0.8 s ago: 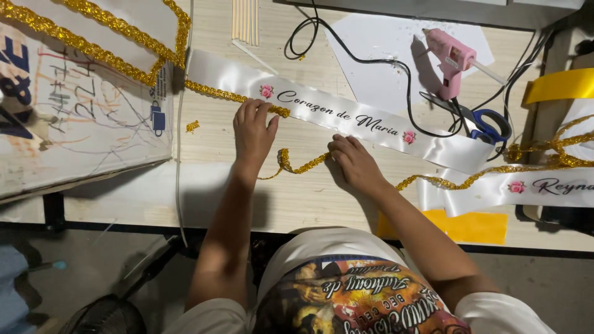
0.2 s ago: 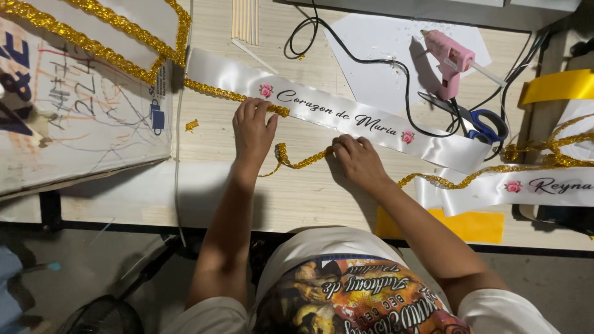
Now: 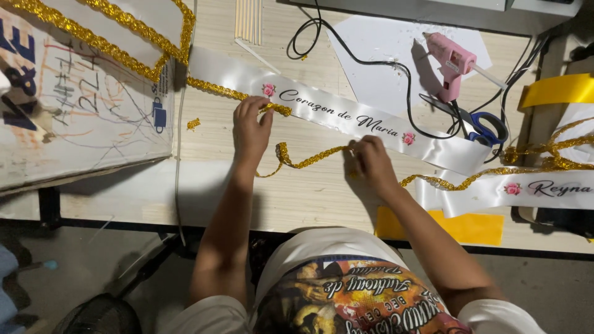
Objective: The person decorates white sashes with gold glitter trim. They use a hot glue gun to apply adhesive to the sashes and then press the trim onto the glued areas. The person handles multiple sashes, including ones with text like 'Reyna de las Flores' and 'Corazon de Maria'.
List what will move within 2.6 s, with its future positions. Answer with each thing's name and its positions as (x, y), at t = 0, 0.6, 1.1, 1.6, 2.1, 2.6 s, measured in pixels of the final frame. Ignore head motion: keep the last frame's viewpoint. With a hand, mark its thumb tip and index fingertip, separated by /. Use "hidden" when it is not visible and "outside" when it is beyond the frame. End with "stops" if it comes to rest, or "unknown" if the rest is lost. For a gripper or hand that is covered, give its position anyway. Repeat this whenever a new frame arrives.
gold glitter trim: (316, 159) (315, 158) (318, 157) (306, 161) (314, 194) (321, 193)
left hand: (273, 112)/(267, 101) (264, 107)/(260, 97) (219, 93)/(217, 92) (257, 144)/(252, 139) (301, 152)/(298, 139) (325, 163)/(325, 146)
right hand: (358, 157)/(356, 145) (348, 134)/(352, 133) (370, 117)/(368, 120) (329, 141)/(324, 138) (333, 148)/(329, 151) (325, 141)/(322, 139)

